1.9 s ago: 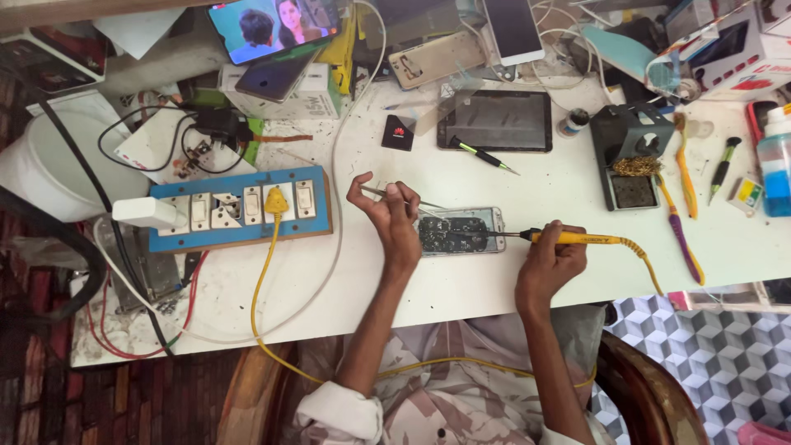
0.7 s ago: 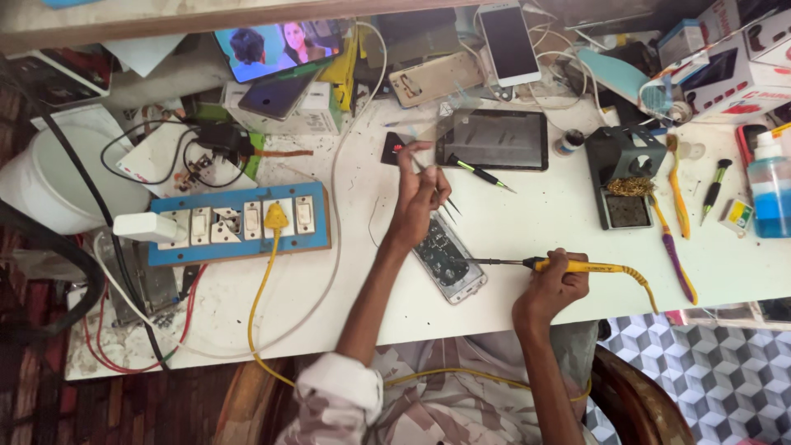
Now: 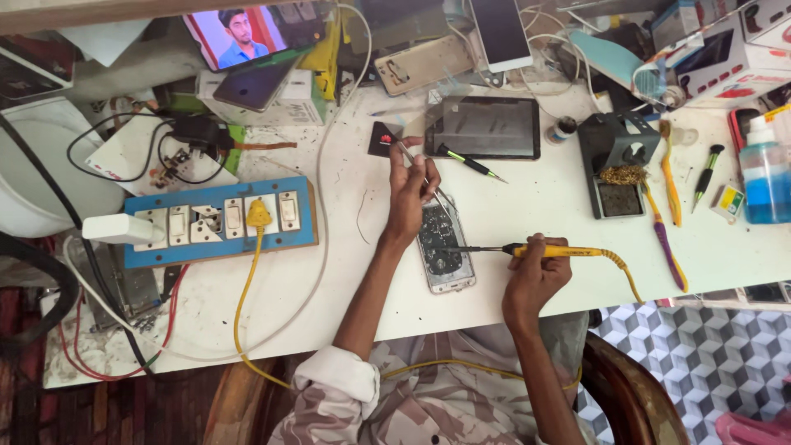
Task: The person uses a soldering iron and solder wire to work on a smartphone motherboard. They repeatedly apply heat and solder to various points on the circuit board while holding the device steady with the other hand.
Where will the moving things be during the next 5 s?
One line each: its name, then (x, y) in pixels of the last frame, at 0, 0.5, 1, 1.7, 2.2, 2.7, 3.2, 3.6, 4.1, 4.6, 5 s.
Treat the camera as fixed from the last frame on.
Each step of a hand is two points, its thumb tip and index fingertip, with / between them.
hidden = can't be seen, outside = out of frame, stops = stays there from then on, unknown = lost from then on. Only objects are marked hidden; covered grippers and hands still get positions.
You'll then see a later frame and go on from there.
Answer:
yellow soldering iron: (546, 251) (554, 253) (566, 258) (563, 254) (561, 253) (559, 251) stops
metal tweezers: (419, 173) (418, 181) (408, 198) (410, 189) (413, 189) (416, 189) (420, 212) (404, 214) (415, 218) (414, 217) (409, 214)
left hand: (418, 152)/(423, 141) (410, 156)/(412, 145) (400, 177)/(384, 160) (401, 170)/(382, 152) (399, 171)/(390, 161) (413, 175)/(407, 156) (425, 206)/(415, 186) (408, 210)/(393, 186) (419, 215)/(406, 193) (416, 216)/(408, 203) (413, 210)/(404, 198)
right hand: (538, 235)/(530, 245) (550, 235)/(540, 243) (566, 243)/(555, 247) (558, 237)/(550, 244) (557, 237)/(548, 245) (554, 234)/(545, 246) (546, 232)/(536, 243) (550, 230)/(538, 241) stops

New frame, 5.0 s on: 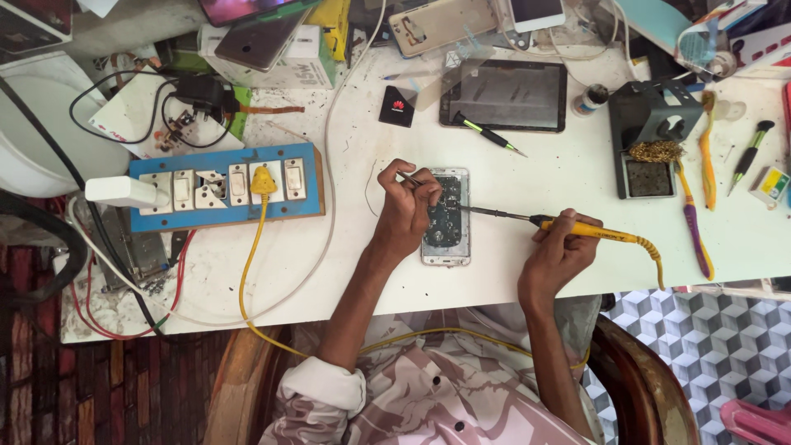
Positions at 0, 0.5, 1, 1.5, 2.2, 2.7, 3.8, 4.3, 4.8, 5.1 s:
yellow soldering iron: (573, 227) (571, 229) (572, 229) (574, 227) (578, 228) (576, 227) (558, 255) (554, 257) (562, 251) (579, 240)
left hand: (425, 183)/(415, 170) (426, 190)/(416, 185) (424, 185)/(410, 184) (422, 184)/(408, 185) (424, 183)/(411, 183) (421, 182)/(406, 182) (417, 170)/(406, 168) (419, 168)/(407, 170) (417, 166)/(405, 167) (420, 174)/(406, 176)
right hand: (572, 210)/(561, 220) (566, 209)/(560, 222) (564, 213)/(562, 220) (564, 211)/(560, 221) (575, 213)/(567, 220) (573, 212)/(565, 216) (546, 239)/(555, 242) (541, 241)/(554, 245) (549, 234)/(558, 236) (576, 226)/(575, 227)

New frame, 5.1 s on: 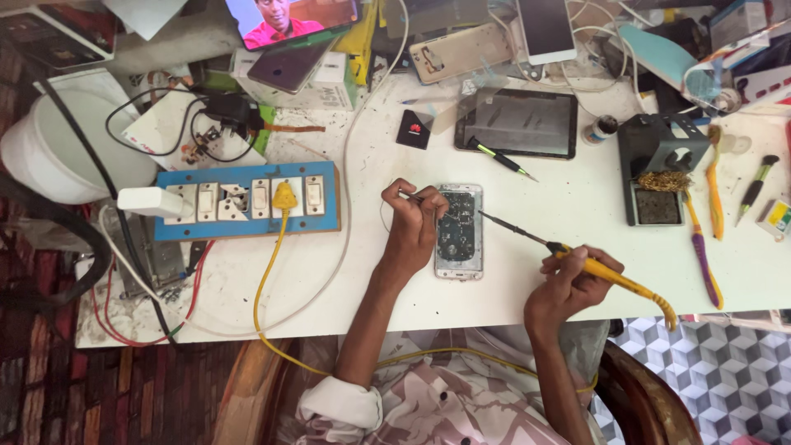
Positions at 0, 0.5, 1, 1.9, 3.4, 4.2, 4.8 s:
yellow soldering iron: (587, 265) (596, 261) (591, 259) (585, 253) (569, 273) (580, 273) (585, 254)
right hand: (584, 250)/(583, 251) (599, 246)/(586, 254) (592, 242)/(580, 249) (580, 237)/(572, 246) (557, 257)/(568, 258) (572, 256)/(577, 258) (579, 236)/(575, 244)

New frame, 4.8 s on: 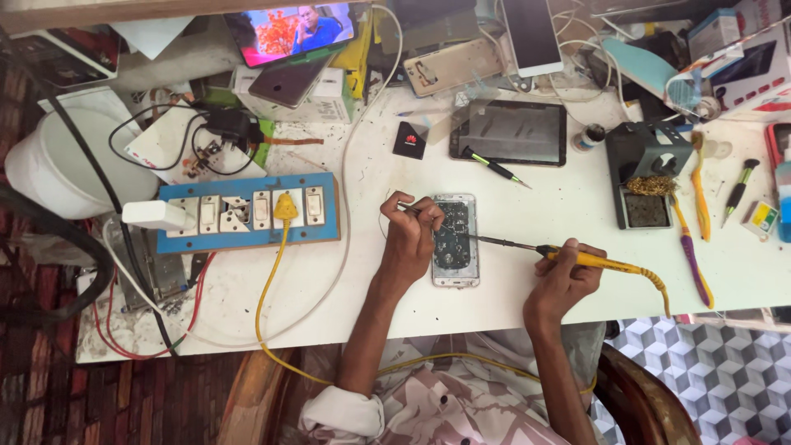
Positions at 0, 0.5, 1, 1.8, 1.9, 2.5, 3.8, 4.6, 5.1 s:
metal tweezers: (421, 211) (417, 212) (408, 216) (416, 211) (415, 212) (436, 202) (431, 206) stops
left hand: (429, 206)/(414, 203) (424, 207)/(412, 203) (390, 197)/(384, 194) (418, 205)/(410, 197) (419, 204)/(410, 195) (437, 199)/(441, 180) (437, 201)/(441, 192) (430, 204)/(413, 177) (436, 203)/(426, 180)

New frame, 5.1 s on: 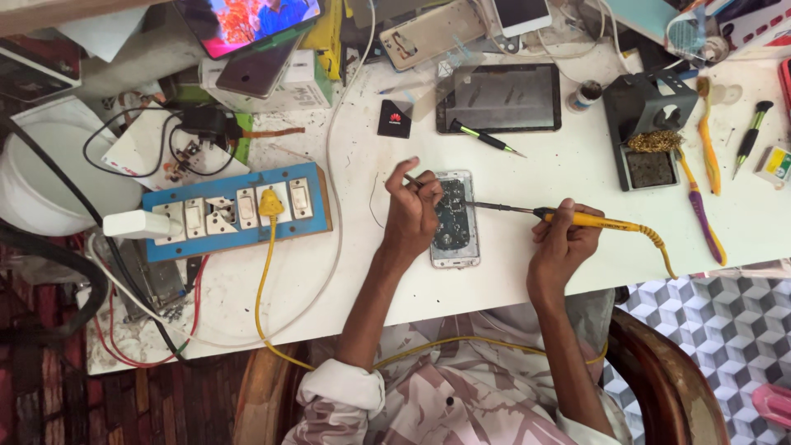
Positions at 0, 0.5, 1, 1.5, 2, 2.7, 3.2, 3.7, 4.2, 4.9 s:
metal tweezers: (425, 188) (427, 188) (426, 187) (423, 186) (422, 187) (418, 181) (411, 182) stops
left hand: (431, 182)/(418, 159) (429, 186)/(423, 165) (429, 183)/(422, 168) (429, 180)/(418, 169) (427, 180)/(417, 166) (417, 172)/(406, 153) (405, 166)/(391, 149) (411, 166)/(393, 152) (409, 166)/(392, 153) (410, 171)/(394, 161)
right hand: (569, 201)/(564, 210) (566, 199)/(562, 208) (564, 200)/(559, 207) (561, 199)/(555, 208) (568, 204)/(564, 211) (557, 206)/(557, 211) (559, 203)/(555, 210) (554, 203)/(554, 208) (582, 209)/(577, 216) (577, 215)/(573, 222)

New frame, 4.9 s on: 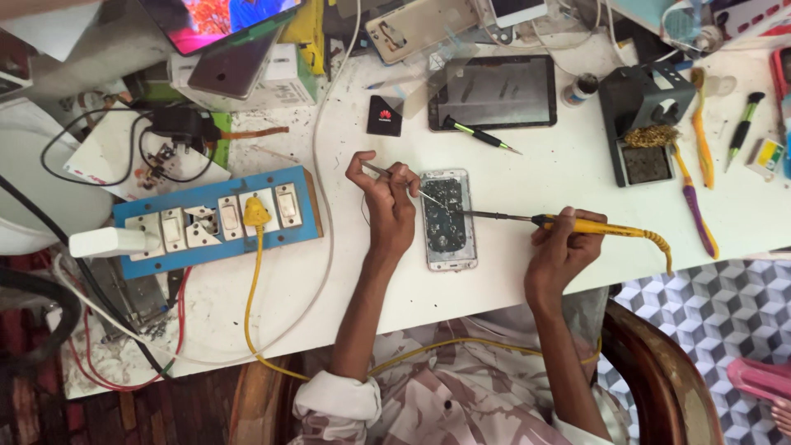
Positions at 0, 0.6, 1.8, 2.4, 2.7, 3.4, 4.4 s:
yellow soldering iron: (576, 225) (566, 219) (572, 213) (567, 207) (573, 208) (577, 209) (581, 216)
right hand: (570, 209)/(566, 216) (558, 202)/(554, 212) (565, 197)/(559, 204) (560, 190)/(555, 199) (569, 192)/(562, 201) (571, 195)/(568, 197) (578, 201)/(575, 205)

